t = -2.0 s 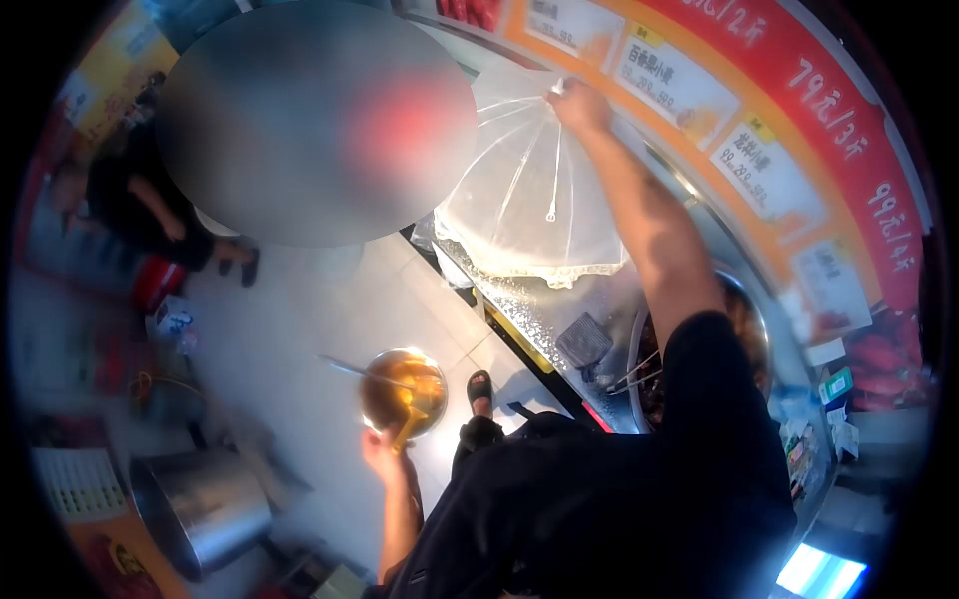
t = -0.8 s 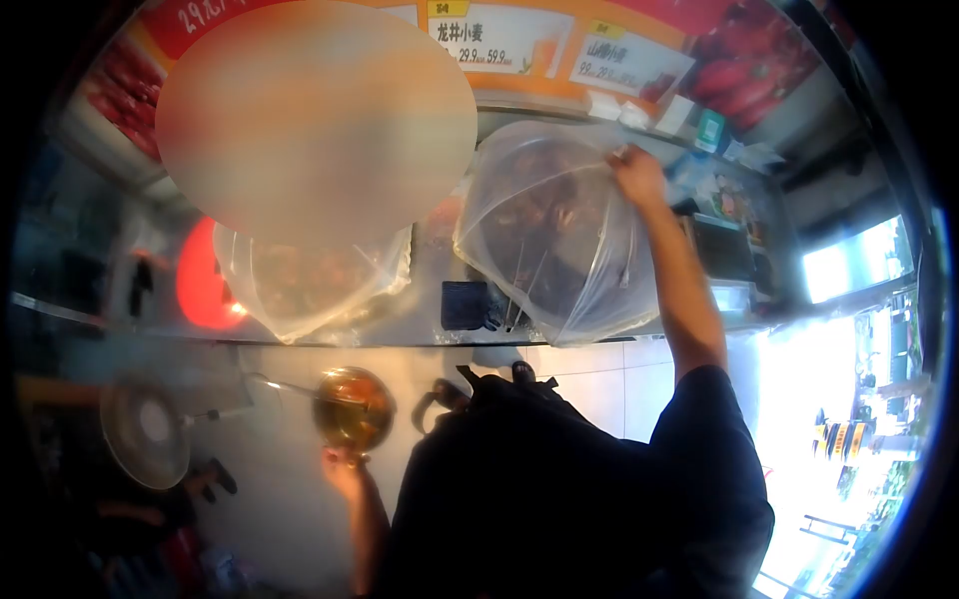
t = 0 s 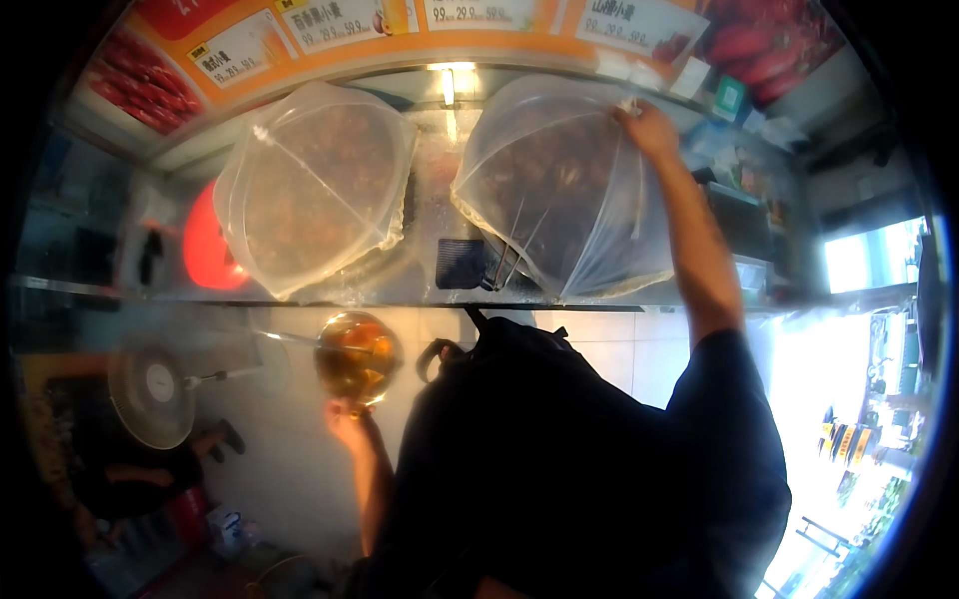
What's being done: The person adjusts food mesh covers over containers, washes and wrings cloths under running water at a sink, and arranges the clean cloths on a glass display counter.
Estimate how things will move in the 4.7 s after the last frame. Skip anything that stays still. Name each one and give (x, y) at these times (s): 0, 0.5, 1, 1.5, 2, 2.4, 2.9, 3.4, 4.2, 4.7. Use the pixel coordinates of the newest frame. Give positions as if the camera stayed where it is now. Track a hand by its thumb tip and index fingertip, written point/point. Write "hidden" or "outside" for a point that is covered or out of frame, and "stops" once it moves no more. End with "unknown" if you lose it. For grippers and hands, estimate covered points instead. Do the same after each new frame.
white mesh food cover: (562, 187) (554, 188) (546, 185) (567, 182) (596, 177) (584, 176) (563, 183) (584, 178) (592, 179) (628, 172)
small steel sauce bowl with utensils: (357, 356) (374, 340) (401, 282) (400, 269) stops
metal tongs: (511, 255) (511, 255) (511, 255) (511, 255) (525, 269) hidden hidden hidden hidden hidden
left hand: (348, 395)/(341, 401) (360, 375)/(354, 382) (389, 306)/(383, 316) (460, 329)/(463, 330) (506, 265)/(509, 271) (522, 239)/(521, 240) (506, 267)/(505, 266) (498, 268)/(511, 267) (557, 270)/(521, 254) (611, 177)/(612, 136)
right hand: (614, 109)/(633, 105) (609, 117)/(626, 108) (615, 125)/(626, 120) (624, 124)/(625, 115) (649, 124)/(644, 116) (659, 121)/(655, 114) (626, 127)/(621, 119) (623, 148)/(625, 142) (666, 226)/(677, 228) (686, 228)/(679, 236)

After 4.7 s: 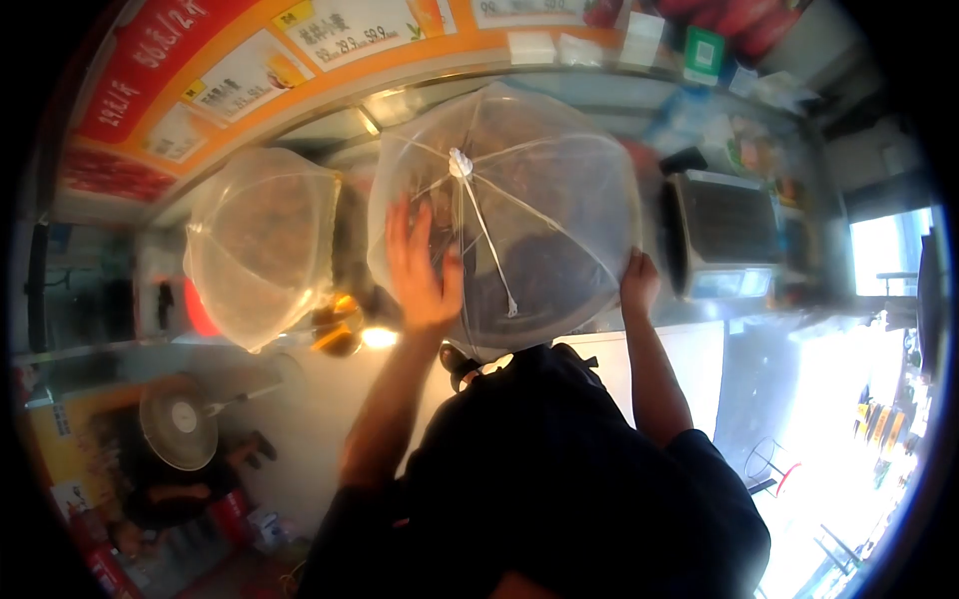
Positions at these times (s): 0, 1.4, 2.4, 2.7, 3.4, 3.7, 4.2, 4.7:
white mesh food cover: (505, 217) (491, 218) (455, 245) stops
cream mesh food cover: hidden hidden hidden hidden (394, 305) (399, 283) (459, 405) (433, 582)
left hand: (448, 249)/(426, 204) (393, 294)/(399, 292) (415, 463)/(428, 466) (479, 486)/(483, 483) (519, 468)/(508, 474) (513, 457)/(502, 461) (525, 468)/(518, 471) outside
right hand: (636, 250)/(632, 258) (636, 222)/(634, 226) (629, 298)/(623, 304) (589, 382)/(594, 379) (411, 302)/(425, 303) (401, 275)/(404, 273) (476, 402)/(473, 394) (464, 561)/(455, 564)

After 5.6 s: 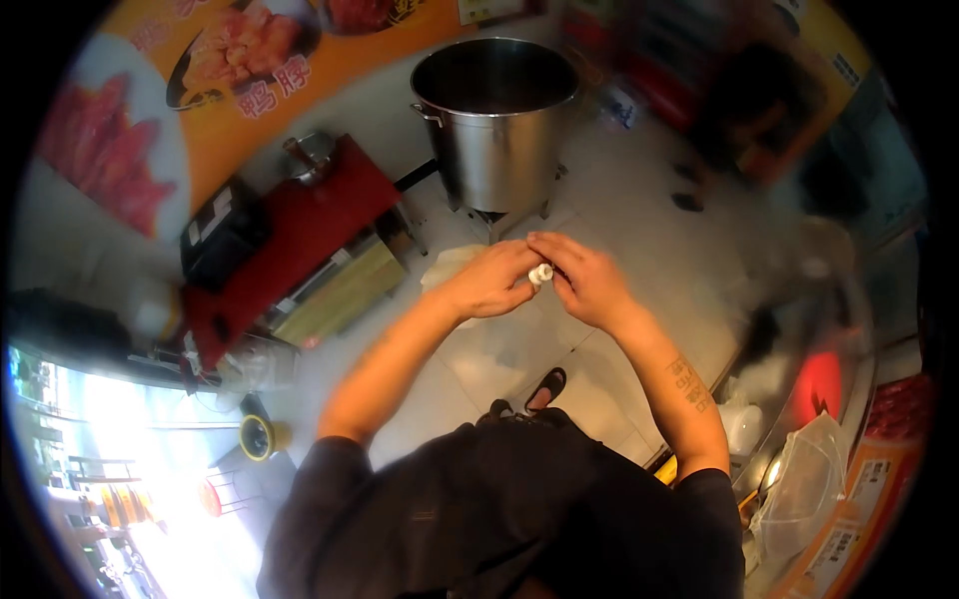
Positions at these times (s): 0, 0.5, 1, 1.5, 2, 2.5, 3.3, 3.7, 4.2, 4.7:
cream mesh food cover: (487, 307) (542, 243) (670, 154) (543, 21) (496, 73) (490, 61) (494, 79) (496, 80) (507, 65) (507, 65)
left hand: (535, 283)/(551, 262) (605, 185)/(599, 175) (703, 134)/(696, 122) outside (501, 18)/(491, 20) (493, 6)/(487, 6) (495, 17)/(485, 17) (497, 15)/(486, 16) (449, 23)/(455, 14) (601, 130)/(594, 140)
right hand: (556, 273)/(533, 244) (620, 175)/(611, 179) (721, 75)/(707, 74) (614, 109)/(613, 96) (593, 146)/(594, 147) (584, 148)/(585, 149) (591, 155)/(593, 158) (590, 161)/(591, 164) (603, 183)/(603, 186) (594, 334)/(600, 339)

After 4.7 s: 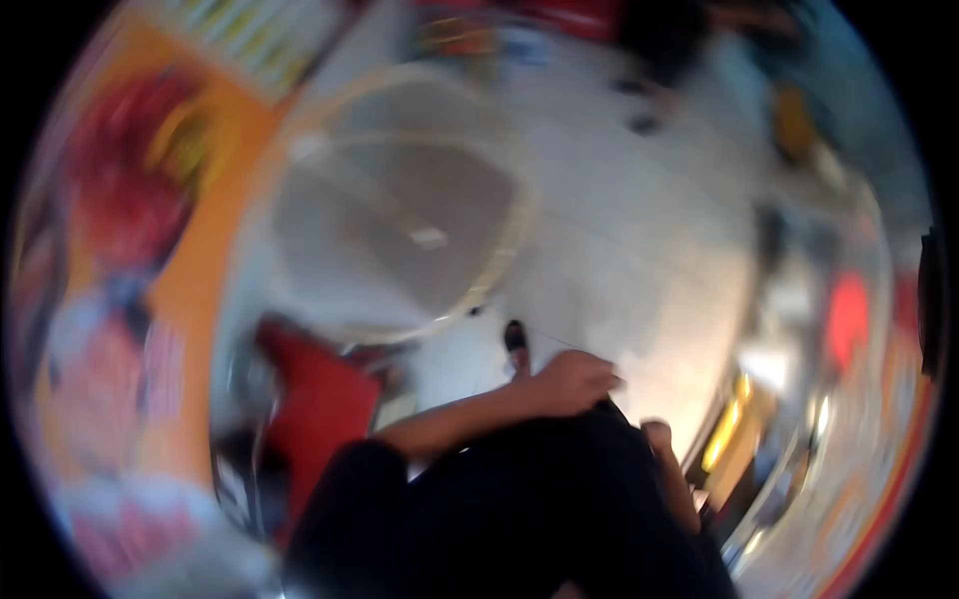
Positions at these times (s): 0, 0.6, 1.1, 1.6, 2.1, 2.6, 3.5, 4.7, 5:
small steel sauce bowl with utensils: hidden (797, 459) (797, 459) (798, 460) (788, 464) (742, 506) (556, 561) (291, 478) (278, 463)
left hand: (615, 386)/(604, 388) (657, 455)/(644, 455) (777, 476)/(775, 475) (789, 460)/(785, 460) (777, 463)/(773, 462) (721, 523)/(716, 517) (544, 567)/(547, 562) (305, 482)/(312, 477) (293, 467)/(297, 464)
right hand: (635, 434)/(642, 435) (619, 526)/(613, 525) (613, 571)/(613, 570) (647, 571)/(640, 569) (760, 520)/(764, 516) (782, 469)/(792, 466) (735, 483)/(734, 479) (299, 437)/(305, 429) (269, 394)/(273, 393)

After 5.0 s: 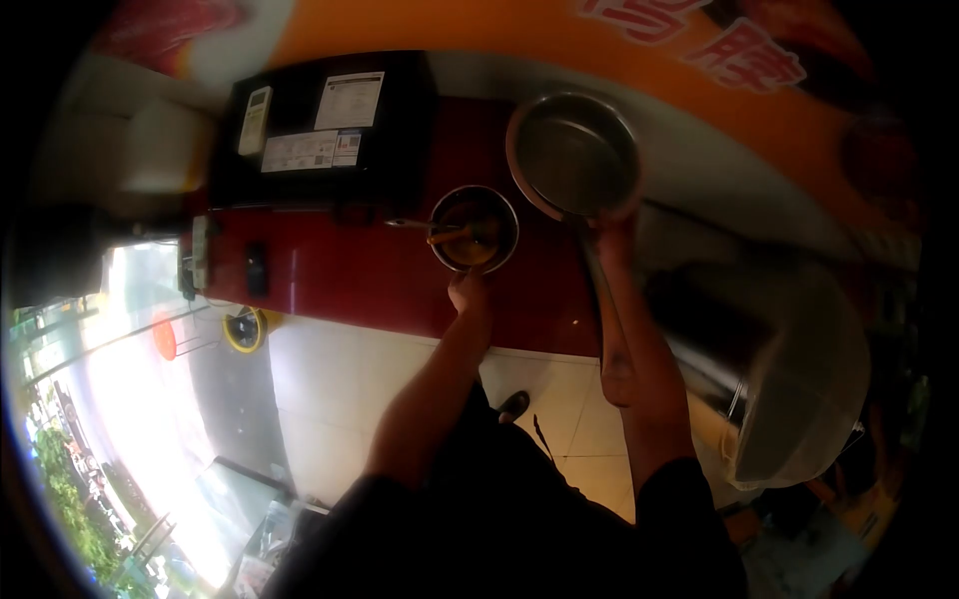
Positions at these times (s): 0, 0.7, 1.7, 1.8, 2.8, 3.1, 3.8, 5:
small steel sauce bowl with utensils: (474, 229) (494, 123) hidden hidden hidden hidden hidden hidden
long-handled steel strainer: (574, 156) (601, 160) (595, 169) (595, 169) (595, 169) (595, 169) (595, 169) hidden
left hand: (480, 264)/(475, 259) (520, 181)/(512, 172) (406, 399)/(410, 393) (432, 403)/(432, 394) outside outside outside (701, 498)/(699, 491)
right hand: (603, 212)/(594, 209) (633, 223)/(630, 231) (556, 416)/(555, 412) (556, 421)/(554, 415) outside outside outside (636, 597)/(633, 593)

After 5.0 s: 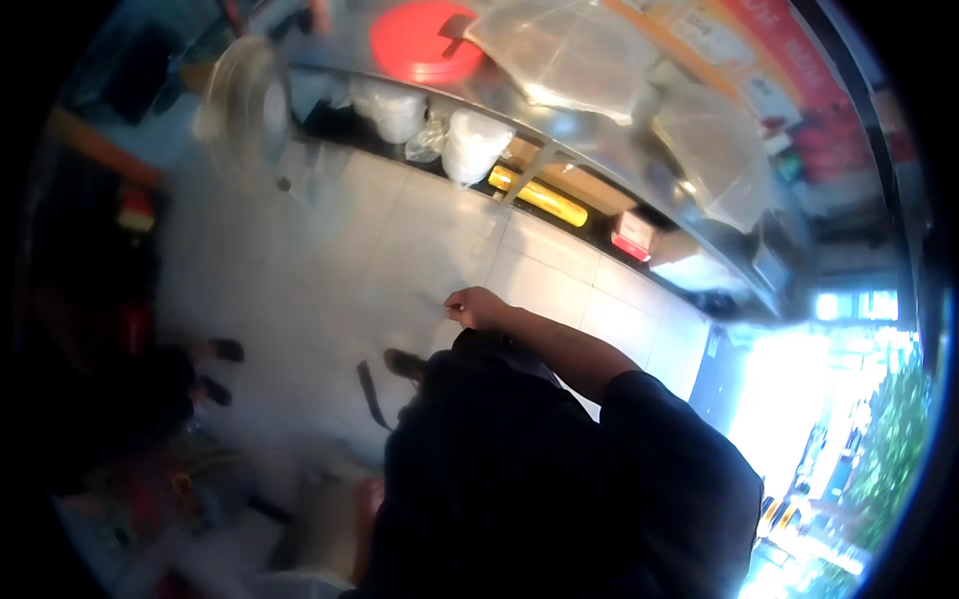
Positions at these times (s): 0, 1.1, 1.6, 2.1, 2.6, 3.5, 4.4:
dark blue folded cloth: hidden (651, 179) (395, 209) (159, 272) (149, 213) (218, 90) (118, 84)
left hand: (362, 476)/(360, 469) (409, 381)/(411, 384) (323, 400)/(329, 398) (203, 359)/(204, 354) (169, 323)/(172, 328) (115, 181)/(119, 182) (108, 141)/(112, 142)
right hand: (458, 312)/(458, 304) (646, 178)/(655, 173) (404, 209)/(402, 209) (158, 268)/(162, 267) (144, 211)/(153, 212) (213, 89)/(222, 89) (118, 82)/(119, 84)

